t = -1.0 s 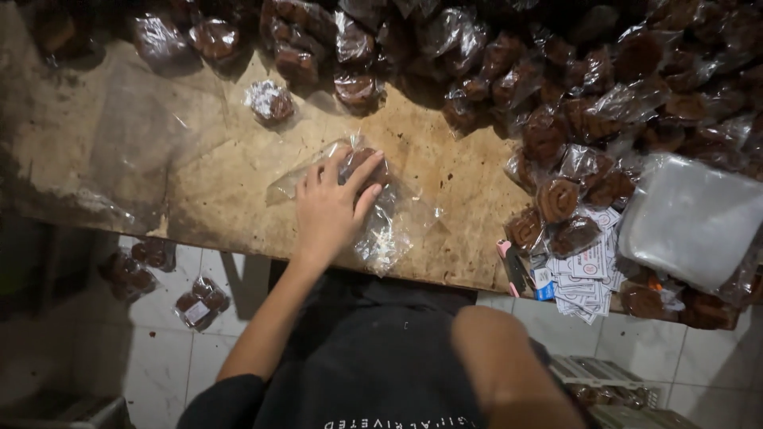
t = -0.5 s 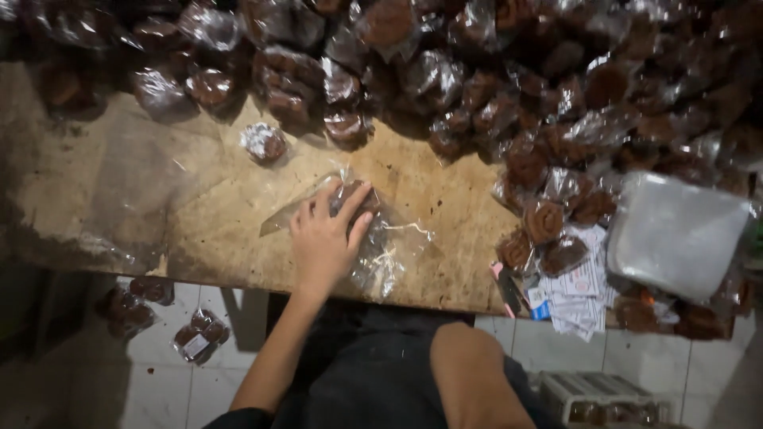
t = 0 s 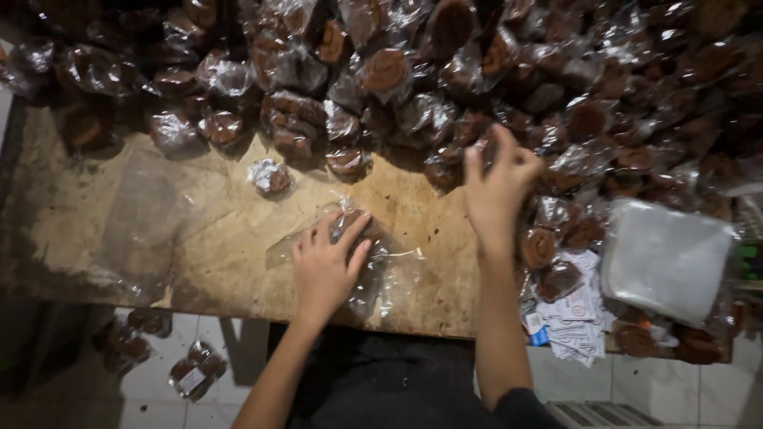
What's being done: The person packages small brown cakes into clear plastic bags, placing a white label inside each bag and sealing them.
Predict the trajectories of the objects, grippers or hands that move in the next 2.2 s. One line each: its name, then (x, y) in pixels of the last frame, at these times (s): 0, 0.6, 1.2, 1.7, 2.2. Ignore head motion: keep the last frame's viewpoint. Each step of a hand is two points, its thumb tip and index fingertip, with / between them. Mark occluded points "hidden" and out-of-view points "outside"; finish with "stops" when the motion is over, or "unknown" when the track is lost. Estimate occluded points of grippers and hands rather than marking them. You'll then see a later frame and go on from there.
clear plastic bag with brown cakes: (355, 260) (359, 247) (342, 245) (343, 245) (334, 245)
wrapped brown cake: (488, 149) (459, 222) (449, 236) (384, 265) (372, 274)
wrapped brown cake: (380, 120) (400, 103) (378, 181) stops
left hand: (369, 244)/(367, 219) (415, 110)/(424, 95) (382, 302)/(377, 284) (378, 293)/(378, 291) (361, 308)/(348, 307)
right hand: (462, 161)/(483, 138) (441, 224)/(461, 206) (428, 250)/(460, 218) (382, 268)/(385, 254) (355, 293)/(364, 251)

